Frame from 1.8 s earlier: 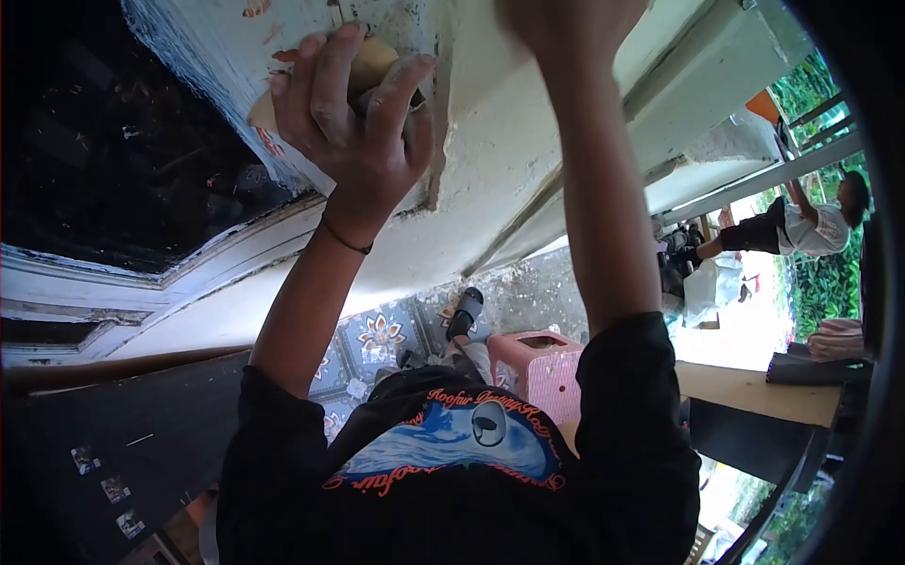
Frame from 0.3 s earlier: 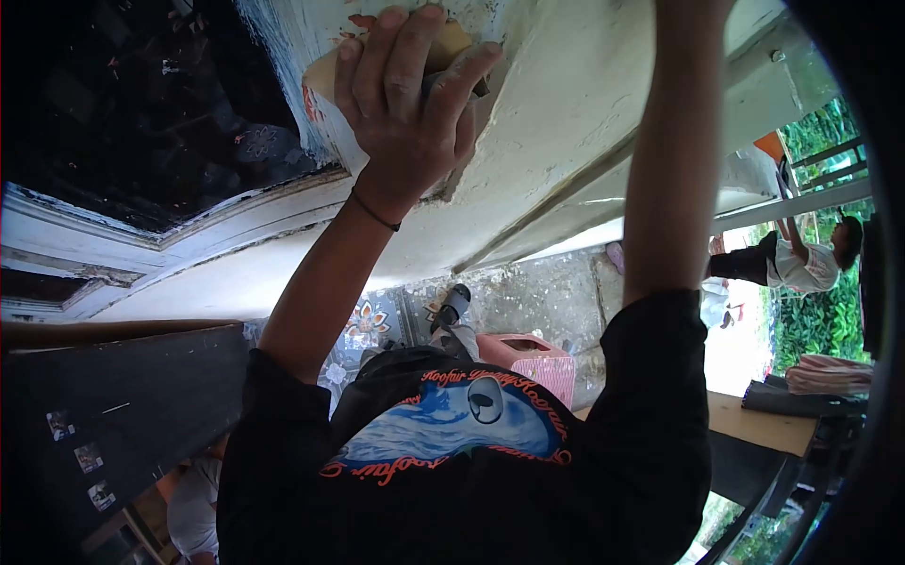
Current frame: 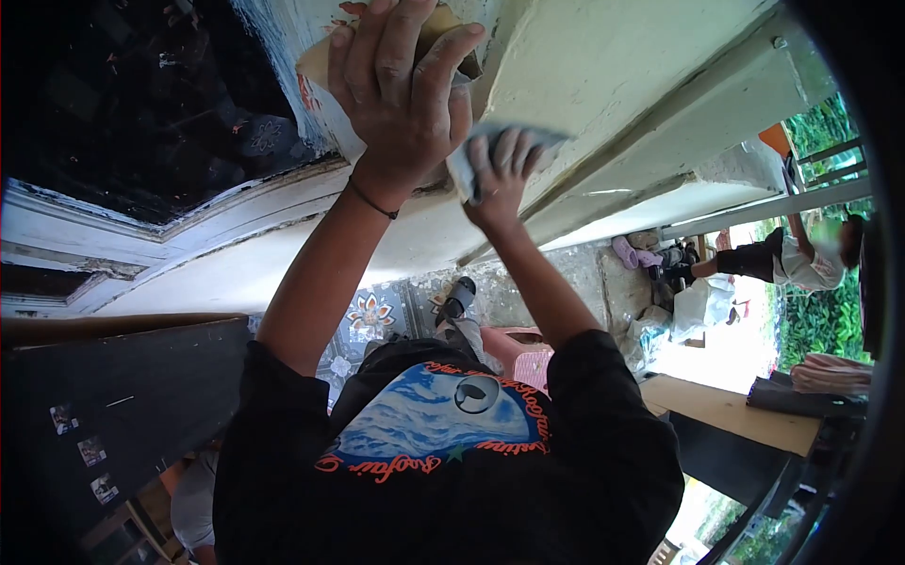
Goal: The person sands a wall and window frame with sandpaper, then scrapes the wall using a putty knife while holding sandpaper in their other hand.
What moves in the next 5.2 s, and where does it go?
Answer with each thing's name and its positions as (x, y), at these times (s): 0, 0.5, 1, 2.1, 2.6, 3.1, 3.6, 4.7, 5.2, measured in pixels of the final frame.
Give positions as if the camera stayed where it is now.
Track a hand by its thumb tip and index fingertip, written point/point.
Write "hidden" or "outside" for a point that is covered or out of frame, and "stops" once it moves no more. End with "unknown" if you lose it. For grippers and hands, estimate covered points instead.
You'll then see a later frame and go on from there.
large folded gray sandpaper sheet: (506, 153) (577, 61) hidden hidden (516, 123) (586, 77) hidden (632, 95) (727, 17)
left hand: (447, 76)/(469, 33) (443, 75)/(476, 34) (464, 63)/(469, 30) (455, 60)/(476, 28) (453, 62)/(470, 31) (438, 77)/(476, 33) (454, 62)/(472, 23) (444, 76)/(468, 34) (436, 77)/(465, 29)
right hand: (462, 173)/(468, 141) (506, 88)/(549, 41) unknown

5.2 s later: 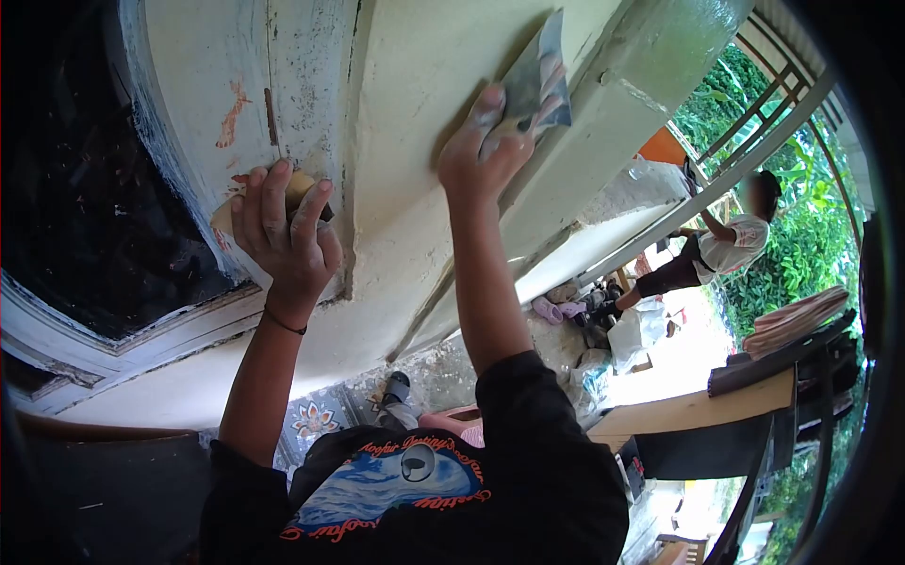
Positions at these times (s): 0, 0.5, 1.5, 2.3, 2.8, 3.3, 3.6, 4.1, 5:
small folded gray and tan sandpaper: (280, 198) (280, 198) (296, 194) (309, 198) (321, 215) (323, 215) (323, 226) (298, 312) (358, 197)
large folded gray sandpaper sheet: (537, 85) (432, 282) (418, 254) (443, 329) (458, 334) (463, 333) (461, 324) (455, 304) (398, 262)
left hand: (307, 219)/(319, 181) (314, 215)/(319, 179) (327, 203)/(328, 183) (320, 208)/(317, 183) (336, 212)/(312, 185) (336, 217)/(317, 188) (350, 226)/(284, 195) (296, 312)/(251, 314) (387, 202)/(341, 181)
right hand: (485, 93)/(523, 59) (407, 294)/(425, 270) (391, 278)/(397, 242) (446, 336)/(449, 342) (457, 342)/(458, 340) (463, 334)/(459, 338) (469, 319)/(458, 323) (451, 317)/(445, 302) (391, 266)/(390, 246)

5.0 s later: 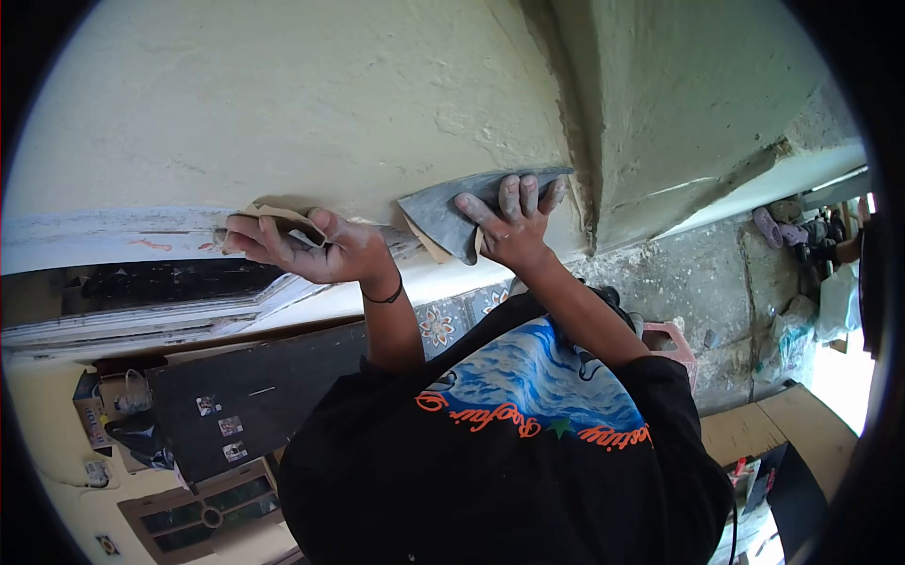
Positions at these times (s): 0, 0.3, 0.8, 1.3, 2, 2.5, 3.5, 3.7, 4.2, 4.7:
small folded gray and tan sandpaper: (280, 225) (171, 287) hidden hidden hidden hidden hidden hidden hidden hidden
large folded gray sandpaper sheet: (474, 209) (481, 208) (486, 202) (491, 202) stops
left hand: (322, 210)/(267, 209) (182, 275)/(159, 254) unknown
right hand: (472, 211)/(449, 196) (486, 212)/(456, 195) (494, 213)/(460, 196) (496, 225)/(472, 195) (496, 230)/(472, 200) stops

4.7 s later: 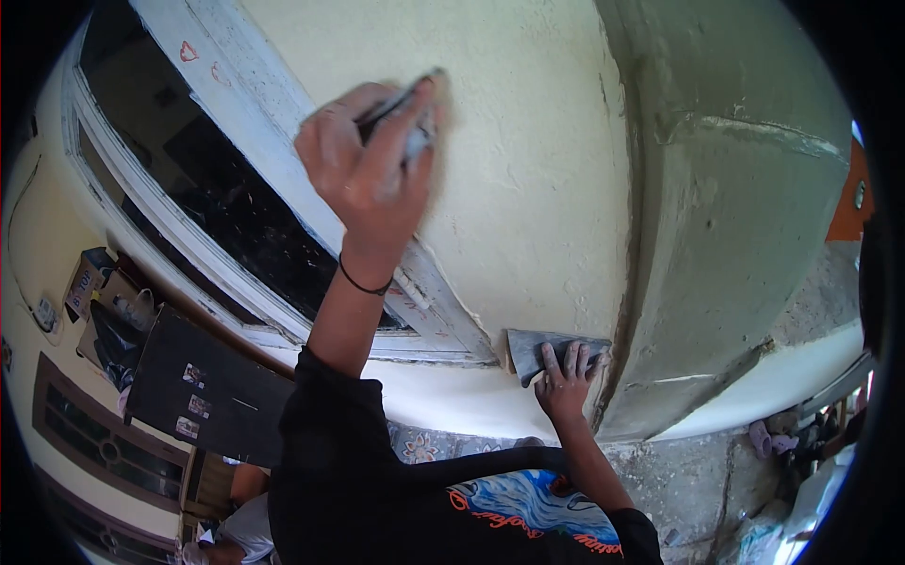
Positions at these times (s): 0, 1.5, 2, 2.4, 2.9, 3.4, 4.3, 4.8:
small folded gray and tan sandpaper: (403, 113) (468, 208) (367, 161) (361, 148) (407, 101) (448, 201) (373, 356) (335, 371)
large folded gray sandpaper sheet: (552, 353) (544, 355) (547, 352) (545, 355) (547, 356) (542, 358) (549, 354) (497, 307)
left hand: (419, 123)/(424, 97) (482, 191)/(491, 181) (397, 143)/(381, 121) (378, 130)/(348, 103) (431, 96)/(403, 65) (459, 194)/(459, 166) (379, 353)/(373, 344) (325, 369)/(334, 366)
right hand: (544, 376)/(542, 348) (543, 375)/(544, 349) (542, 380)/(551, 354) (543, 383)/(551, 355) (549, 385)/(554, 357) (548, 377)/(547, 355) (508, 365)/(556, 343) (462, 300)/(530, 274)

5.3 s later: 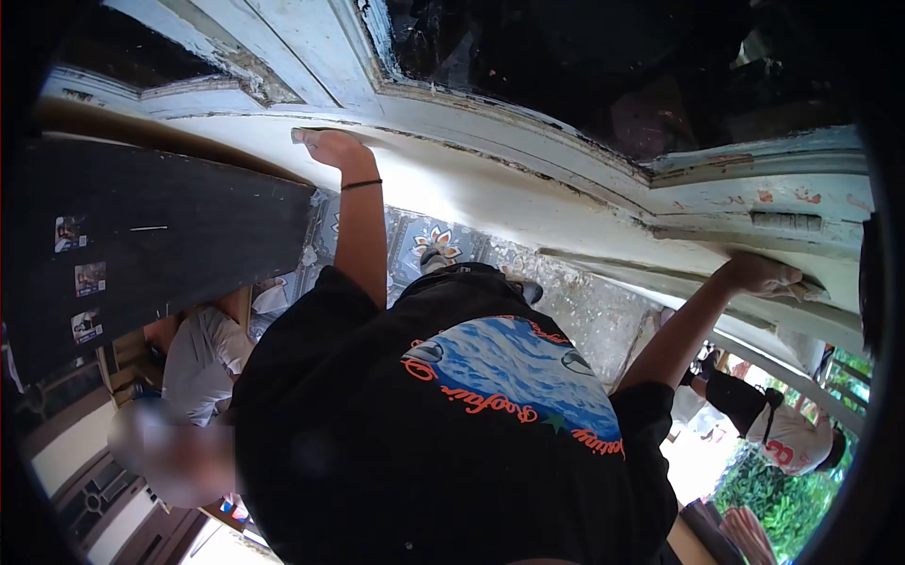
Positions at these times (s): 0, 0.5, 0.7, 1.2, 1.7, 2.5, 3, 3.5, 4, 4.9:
small folded gray and tan sandpaper: (314, 136) (407, 155) (382, 154) (378, 148) (420, 161) (423, 167) (509, 226) (511, 246) (524, 266) (520, 225)
large folded gray sandpaper sheet: (792, 287) (789, 287) (786, 287) (788, 286) (782, 285) (785, 289) (572, 279) (555, 266) (572, 247) (580, 270)
left hand: (300, 139)/(321, 128) (397, 150)/(377, 140) (367, 146)/(361, 141) (359, 138)/(355, 136) (414, 153)/(386, 144) (416, 159)/(386, 147) (516, 204)/(519, 212) (522, 229)/(518, 232) (526, 237)/(538, 245) (527, 207)/(519, 221)
right hand: (798, 274)/(806, 274) (791, 264)/(792, 261) (795, 278)/(796, 263) (786, 266)/(794, 270) (778, 253)/(792, 264) (770, 269)/(776, 259) (574, 273)/(564, 280) (582, 289)/(576, 274) (594, 271)/(595, 253) (580, 285)/(581, 290)

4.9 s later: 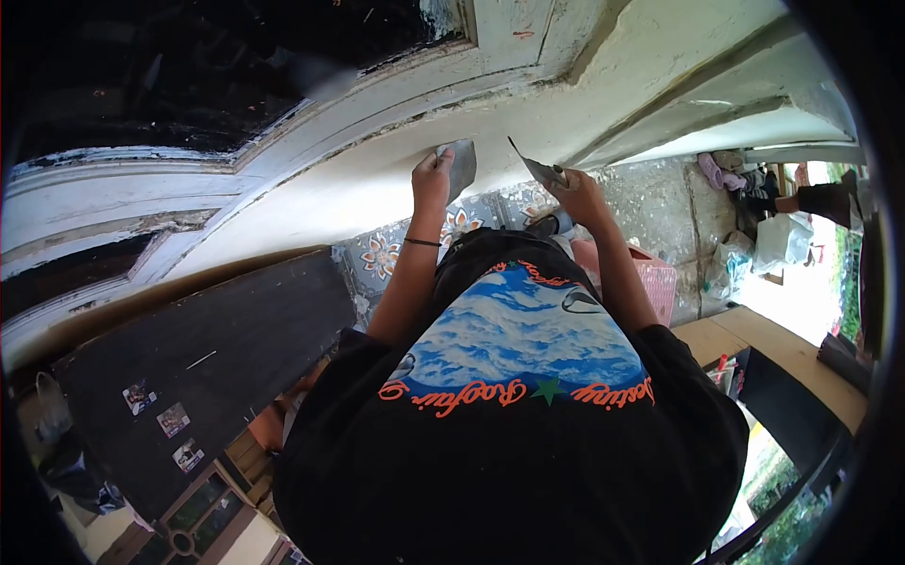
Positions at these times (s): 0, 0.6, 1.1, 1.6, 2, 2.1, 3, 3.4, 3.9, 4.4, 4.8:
small folded gray and tan sandpaper: (457, 168) (455, 185) (414, 153) (443, 153) (454, 145) (460, 141) (481, 130) stops
large folded gray sandpaper sheet: (539, 168) (589, 190) (549, 151) (532, 153) (544, 148) (552, 144) (570, 133) (575, 129) (581, 136) (581, 129) (571, 136)
left hand: (449, 149)/(454, 165) (435, 167)/(445, 163) (394, 147)/(397, 140) (427, 143)/(426, 135) (438, 137)/(441, 129) (444, 134)/(448, 124) (465, 120)/(464, 102) stops
right hand: (547, 182)/(557, 186) (605, 179)/(597, 174) (554, 144)/(549, 141) (528, 147)/(522, 143) (542, 137)/(535, 133) (549, 131)/(541, 128) (569, 125)/(562, 122) (575, 121)/(568, 120) (582, 124)/(575, 125) (585, 122)/(576, 118) (568, 124)/(560, 124)

